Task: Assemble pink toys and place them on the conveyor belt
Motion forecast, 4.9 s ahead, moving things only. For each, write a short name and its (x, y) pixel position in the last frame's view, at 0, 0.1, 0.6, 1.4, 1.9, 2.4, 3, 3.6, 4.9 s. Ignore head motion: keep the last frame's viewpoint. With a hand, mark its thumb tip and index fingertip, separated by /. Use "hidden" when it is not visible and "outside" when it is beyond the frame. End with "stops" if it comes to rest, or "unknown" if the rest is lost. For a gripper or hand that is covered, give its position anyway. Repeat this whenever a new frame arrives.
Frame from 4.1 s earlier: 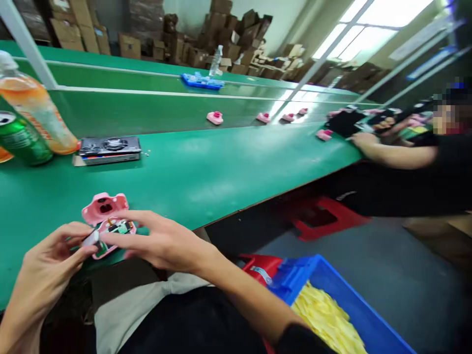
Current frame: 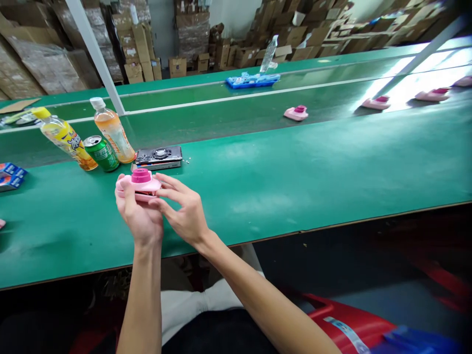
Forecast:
pink toy camera: (140, 184) (141, 186) (183, 150) (213, 108) stops
pink toy camera: hidden (16, 228) (16, 228) (90, 185) (115, 187) (166, 217) (170, 223) (168, 230) (156, 237)
left hand: (128, 178)/(134, 176) (120, 182)/(126, 179) (121, 219)/(101, 206) (84, 181)/(79, 190) (114, 177)/(110, 174) (159, 208)/(167, 194) (161, 225)/(160, 222) (160, 220)/(161, 216) (148, 214)/(147, 211)
right hand: (150, 200)/(148, 198) (169, 194)/(161, 189) (191, 159)/(194, 155) (215, 126)/(223, 123) (118, 195)/(123, 187) (175, 219)/(176, 212) (176, 226)/(171, 199) (176, 210)/(160, 205) (154, 220)/(147, 218)

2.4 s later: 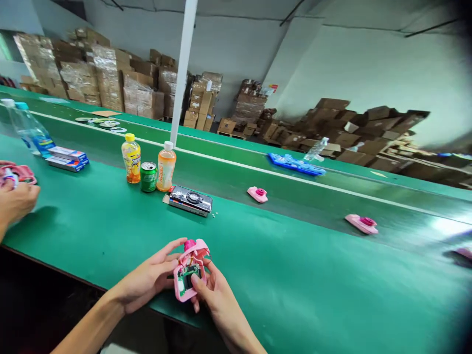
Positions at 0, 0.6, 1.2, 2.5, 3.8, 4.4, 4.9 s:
pink toy camera: (190, 270) (189, 276) (190, 287) (177, 288) (206, 272) (200, 278) (203, 276)
left hand: (185, 255)/(190, 240) (176, 270)/(173, 265) (179, 266)/(176, 259) (170, 253)/(166, 247) (173, 257)/(180, 254) (179, 276)/(175, 259) (181, 288)/(192, 274)
right hand: (191, 272)/(189, 261) (185, 278)/(189, 245) (194, 262)/(181, 248) (170, 260)/(165, 254) (171, 273)/(169, 273) unknown

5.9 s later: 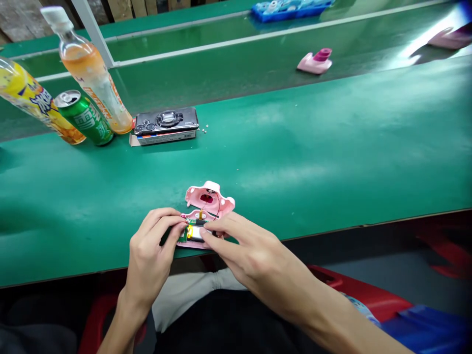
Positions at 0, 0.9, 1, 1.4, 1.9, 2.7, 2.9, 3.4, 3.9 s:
pink toy camera: (204, 215) (208, 229) (215, 239) (234, 257) (148, 223) (171, 166) (177, 162) hidden (256, 70)
left hand: (181, 222)/(187, 222) (184, 246)/(194, 232) (184, 248)/(195, 233) (185, 248)/(192, 234) (100, 191)/(128, 159) (119, 164)/(128, 160) (144, 168)/(137, 152) (162, 188)/(154, 168) (198, 210)/(195, 197)
right hand: (215, 237)/(200, 239) (217, 247)/(210, 241) (221, 227)/(222, 222) (182, 196)/(211, 198) (133, 178)/(137, 196) (170, 179)/(160, 169) (183, 173)/(178, 173) (202, 202)/(201, 183) (254, 71)/(267, 72)

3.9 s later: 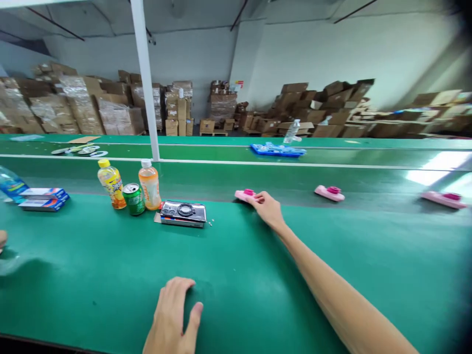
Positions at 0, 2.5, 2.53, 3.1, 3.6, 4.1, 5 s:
pink toy camera: (248, 197) (201, 236) stops
pink toy camera: hidden (171, 317) (175, 317) (173, 319) (165, 319) (159, 314) (164, 297)
left hand: (194, 302)/(193, 285) (141, 273)/(148, 271) (143, 273)/(150, 270) (144, 276)/(151, 273) (146, 274)/(158, 264) (132, 270)/(147, 258) (144, 282)/(141, 275)
right hand: (247, 196)/(255, 199) (182, 293)/(182, 279) (175, 289)/(172, 277) (152, 269)/(150, 275) (149, 274)/(142, 276) (149, 280)/(142, 289) unknown

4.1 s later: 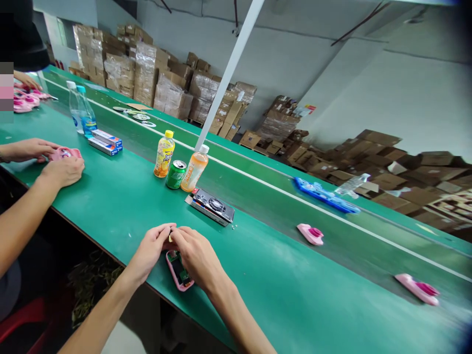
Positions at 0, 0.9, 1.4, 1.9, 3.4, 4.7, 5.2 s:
pink toy camera: (180, 268) (188, 259) (184, 256) (184, 256) (190, 263) (191, 261) (186, 241)
left hand: (175, 226)/(178, 225) (178, 240)/(172, 234) (176, 237)/(180, 237) (184, 260)/(193, 258) (178, 258)/(180, 261) (176, 278)/(187, 265) (177, 251)/(180, 242)

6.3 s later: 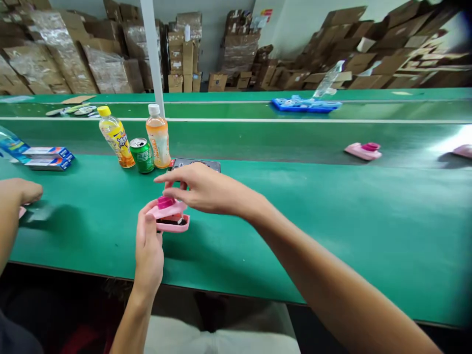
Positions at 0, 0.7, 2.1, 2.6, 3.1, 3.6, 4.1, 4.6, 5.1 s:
pink toy camera: (169, 214) (181, 208) (187, 218) (232, 171) (250, 152) (262, 153) stops
pink toy camera: (21, 211) (21, 211) (21, 211) (21, 211) (65, 206) (193, 241) (196, 250) (189, 256) (182, 258)
left hand: (146, 212)/(158, 202) (156, 205)/(165, 198) (176, 214)/(166, 196) unknown
right hand: (170, 193)/(163, 201) (177, 216)/(180, 205) (190, 221)/(184, 208) unknown

